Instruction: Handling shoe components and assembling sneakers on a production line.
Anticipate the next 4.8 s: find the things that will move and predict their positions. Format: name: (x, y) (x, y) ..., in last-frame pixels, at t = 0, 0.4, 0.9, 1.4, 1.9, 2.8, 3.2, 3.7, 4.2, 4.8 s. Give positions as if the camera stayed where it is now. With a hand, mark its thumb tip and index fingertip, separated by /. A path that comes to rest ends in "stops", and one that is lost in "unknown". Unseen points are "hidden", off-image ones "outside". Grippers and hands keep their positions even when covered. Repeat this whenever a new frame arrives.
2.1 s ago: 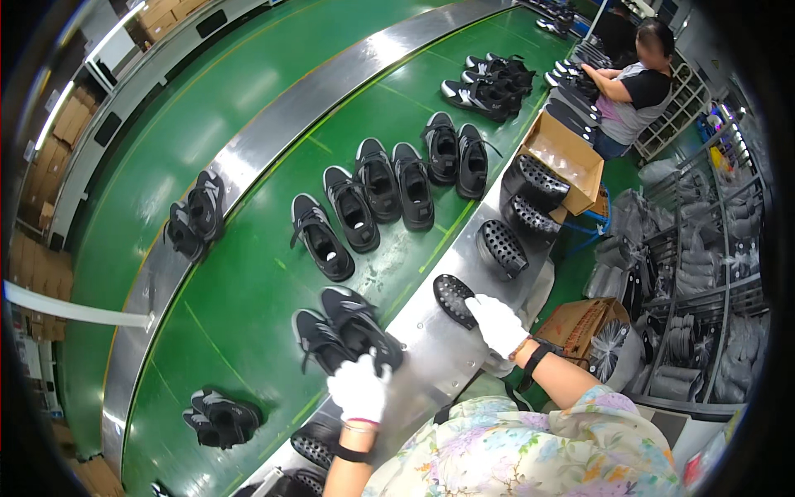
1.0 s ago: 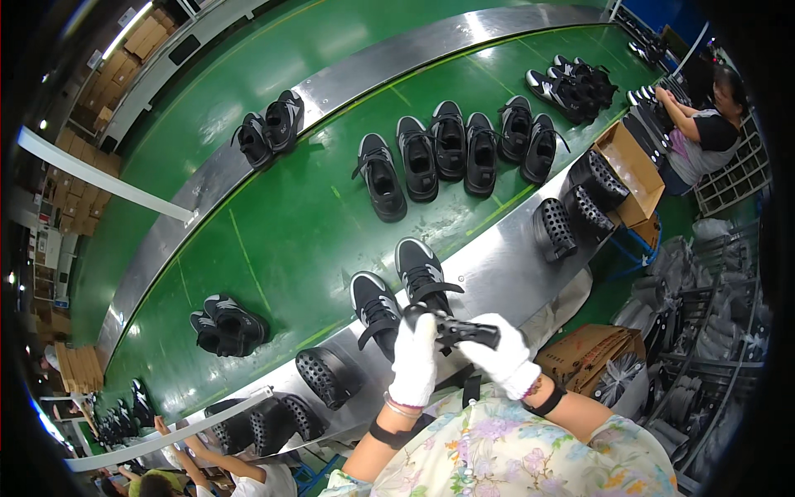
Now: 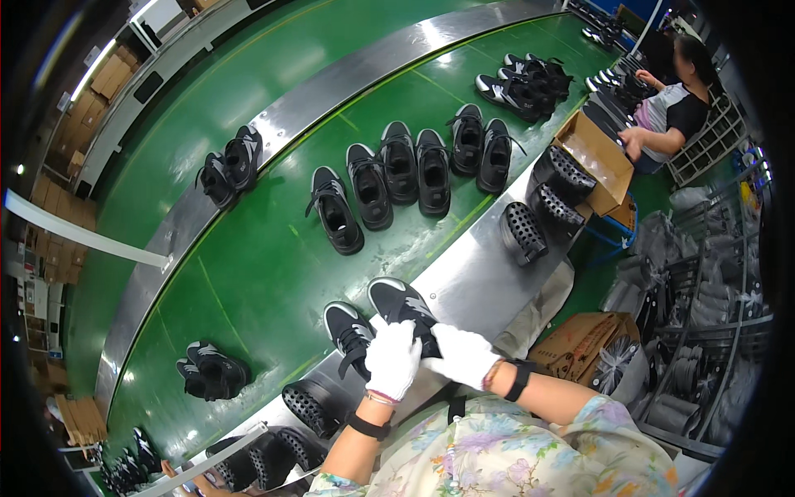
black and grey sneaker: (350, 335) (350, 335) (350, 335) (350, 335) (350, 335) (350, 335) (350, 335) (360, 347) (347, 360) (344, 352)
black perforated shoe insert: (311, 408) (311, 408) (311, 408) (311, 408) (310, 404) (308, 442) (413, 353) (405, 382) hidden hidden
left hand: (420, 337)/(413, 327) (417, 355)/(413, 341) (406, 358)/(399, 347) (430, 352)/(419, 343) (306, 409)/(300, 410) (282, 440)/(283, 433) (379, 397)/(363, 385) (384, 370)/(370, 356) (383, 375)/(371, 366) (377, 378)/(373, 370)
right hand: (430, 355)/(442, 333) (429, 345)/(433, 318) (431, 335)/(432, 334) (440, 325)/(429, 306) (338, 434)/(327, 418) (343, 460)/(329, 430) (426, 371)/(428, 334) (405, 384)/(415, 358) (388, 383)/(396, 361) (391, 370)/(388, 347)

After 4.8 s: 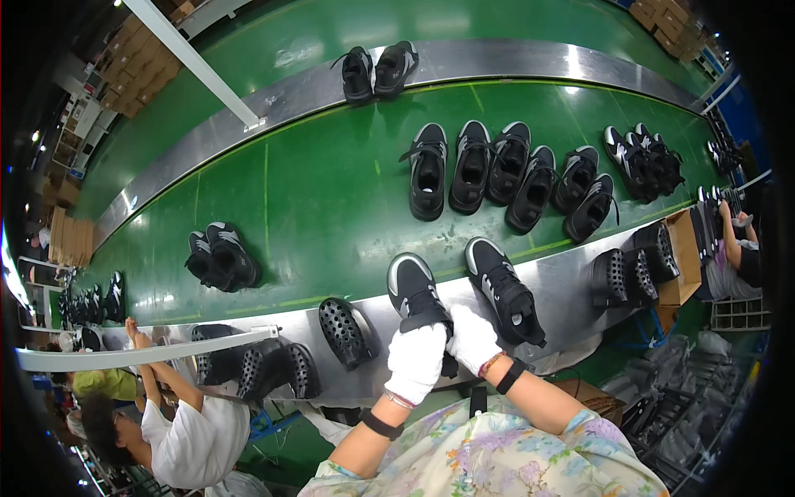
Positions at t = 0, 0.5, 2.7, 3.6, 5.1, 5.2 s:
black and grey sneaker: (417, 298) (419, 303) (295, 217) (267, 232) stops
black and grey sneaker: (504, 291) (504, 291) (333, 212) (294, 230) stops
black and grey sneaker: (427, 171) (427, 171) (427, 171) (466, 206) (513, 256) (513, 256)
black and grey sneaker: (470, 166) (470, 166) (454, 166) (513, 225) (512, 263) (512, 263)
black perforated shoe insert: hidden hidden hidden (616, 275) (624, 312) (616, 325)
stack of black perforated shoe inserts: (609, 278) (609, 278) (609, 278) (609, 278) (617, 316) (610, 329)
left hand: (435, 339)/(436, 329) (431, 340)/(435, 321) (340, 231)/(323, 205) (467, 252)/(450, 249) (608, 293)/(623, 262) (614, 287)/(628, 257)
right hand: (442, 337)/(451, 315) (444, 326)/(442, 311) (439, 216)/(447, 193) (500, 266)/(503, 264) (603, 333)/(631, 327) (596, 347)/(625, 337)

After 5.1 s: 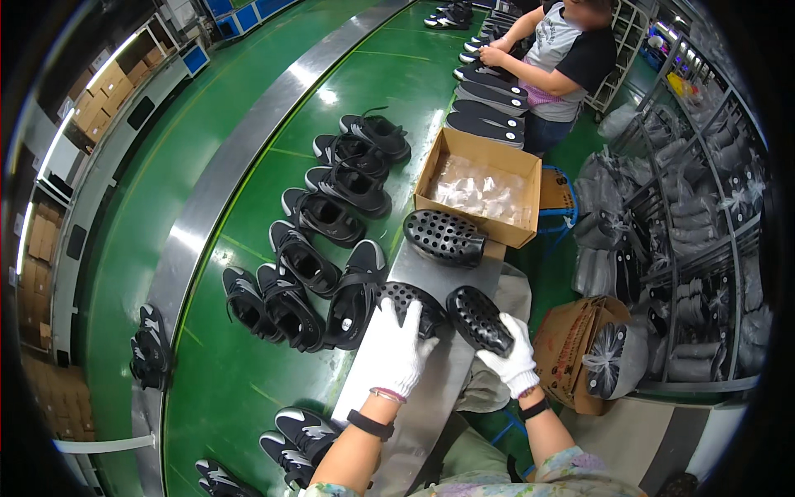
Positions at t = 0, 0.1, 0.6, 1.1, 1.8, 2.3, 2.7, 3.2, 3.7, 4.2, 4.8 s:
black and grey sneaker: (288, 457) (288, 457) (288, 457) (299, 460) (315, 461) stops
black and grey sneaker: (311, 434) (311, 434) (311, 434) (311, 434) (311, 434) (316, 442) (336, 434) (339, 433) (339, 447) (343, 445) (343, 439)
black perforated shoe insert: (478, 317) (484, 335) (423, 367) (404, 373) (321, 496) (388, 470) (374, 483) hidden hidden hidden hidden
stack of black perforated shoe inserts: (479, 322) (485, 339) (425, 372) (409, 375) stops
left hand: (431, 342)/(412, 303) (432, 330)/(413, 293) (373, 395)/(354, 375) (350, 482)/(344, 475) outside/(312, 470) (349, 470)/(331, 459) (351, 455)/(339, 449) (365, 461)/(357, 454) (358, 474)/(343, 463) (355, 475)/(345, 467) outside/(324, 489)
right hand: (478, 355)/(503, 316) (485, 372)/(506, 330) (432, 405)/(446, 360) (445, 399)/(427, 393) outside (407, 481)/(409, 462) (391, 488)/(390, 469) (377, 456)/(376, 432) (346, 444)/(342, 435) (371, 446)/(378, 448) (378, 437)/(353, 426)

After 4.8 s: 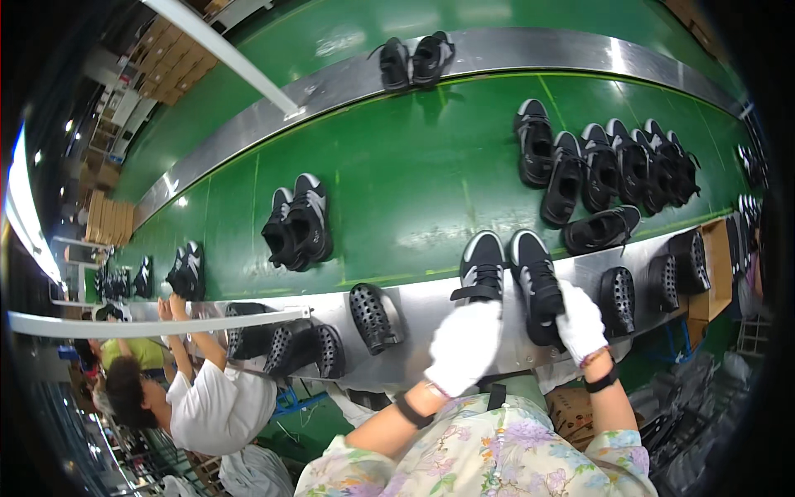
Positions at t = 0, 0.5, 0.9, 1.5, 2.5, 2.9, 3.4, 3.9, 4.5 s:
black and grey sneaker: (482, 273) (482, 273) (482, 273) (485, 279) (460, 285) (449, 285) (450, 283) (455, 293) (456, 302)
black perforated shoe insert: (371, 317) (372, 311) (359, 344) (547, 345) (484, 335) hidden hidden hidden hidden
left hand: (493, 323)/(494, 306) (371, 310)/(351, 307) (342, 330)/(347, 322) (482, 327)/(488, 305) (466, 318)/(462, 307) (469, 311)/(465, 299) (469, 323)/(471, 313) (468, 329)/(474, 315) (436, 316)/(441, 312)
right hand: (564, 312)/(562, 286) (389, 351)/(383, 334) (384, 388)/(377, 354) (550, 358)/(566, 329) (481, 336)/(499, 317) (468, 321)/(484, 303) (473, 313)/(482, 297) (480, 328)/(482, 298) (482, 309)/(477, 298)

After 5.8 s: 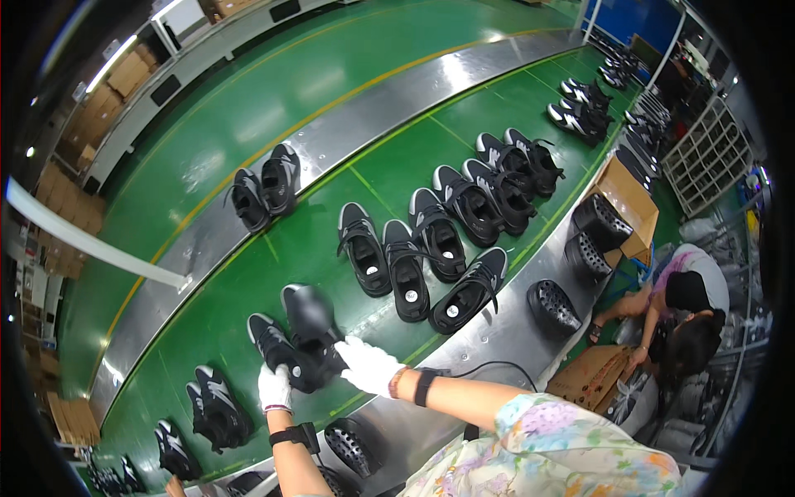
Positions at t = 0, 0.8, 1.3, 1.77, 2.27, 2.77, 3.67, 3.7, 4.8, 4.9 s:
black and grey sneaker: (280, 352) (262, 362) stops
black and grey sneaker: (313, 329) (296, 349) stops
black and grey sneaker: (364, 251) (362, 239) (322, 269) (356, 246) (336, 271) (388, 236) (426, 359) (430, 362) (444, 363) (444, 363)
black and grey sneaker: (406, 271) (402, 267) (368, 277) (407, 262) (386, 280) (440, 250) (471, 369) (473, 371) hidden hidden
black and grey sneaker: (470, 292) (506, 273) (474, 206) (500, 156) (444, 196) (473, 178) (497, 190) stops
black perforated shoe insert: (555, 306) (555, 306) (555, 306) (555, 306) (555, 306) (555, 306) (562, 282) (565, 282) (499, 368) (497, 371)
stack of black perforated shoe inserts: (553, 309) (553, 309) (553, 309) (553, 309) (553, 309) (553, 309) (567, 285) (570, 286) stops
left hand: (281, 365)/(271, 361) (384, 283)/(374, 256) (341, 289)/(329, 263) (381, 273)/(371, 250) (372, 302)/(356, 277) (431, 264)/(418, 251) (471, 409)/(443, 381) (477, 411)/(447, 383) (521, 369)/(508, 341) (505, 371)/(501, 342)
right hand: (345, 369)/(344, 346) (504, 323)/(507, 305) (462, 260)/(458, 246) (483, 211)/(482, 205) (449, 254)/(446, 250) (489, 207)/(492, 208) (585, 314)/(583, 300) (590, 312)/(588, 297) (531, 410)/(536, 395) (534, 413)/(539, 397)

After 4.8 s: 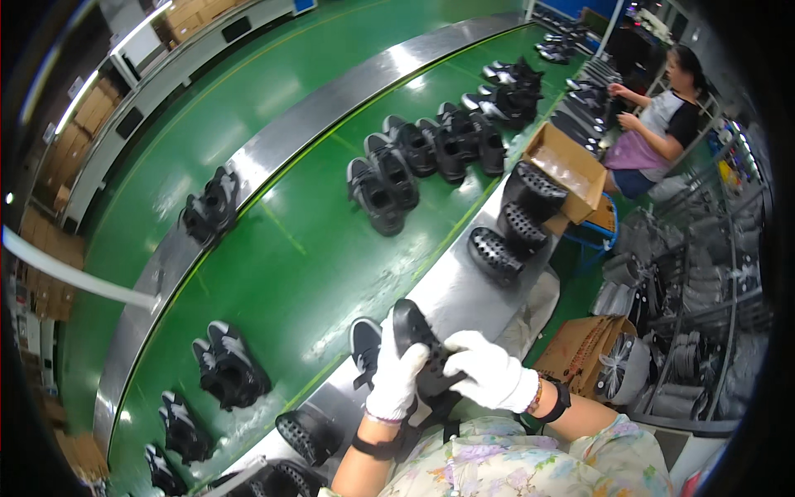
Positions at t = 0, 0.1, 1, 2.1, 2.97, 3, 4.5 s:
black and grey sneaker: hidden hidden (413, 334) (412, 320) (400, 305) (400, 305) (407, 315)
black perforated shoe insert: (422, 348) (422, 351) (413, 379) hidden hidden hidden hidden
left hand: (424, 345)/(416, 319) (409, 349)/(410, 321) (402, 368)/(389, 353) (433, 354)/(424, 355) (398, 354)/(397, 344) (397, 353)/(396, 340) (296, 432)/(272, 426)
right hand: (456, 387)/(452, 371) (459, 390)/(456, 373) (425, 408)/(432, 370) (448, 357)/(448, 342) (413, 334)/(417, 324) (413, 333)/(417, 325) (453, 356)/(445, 352)

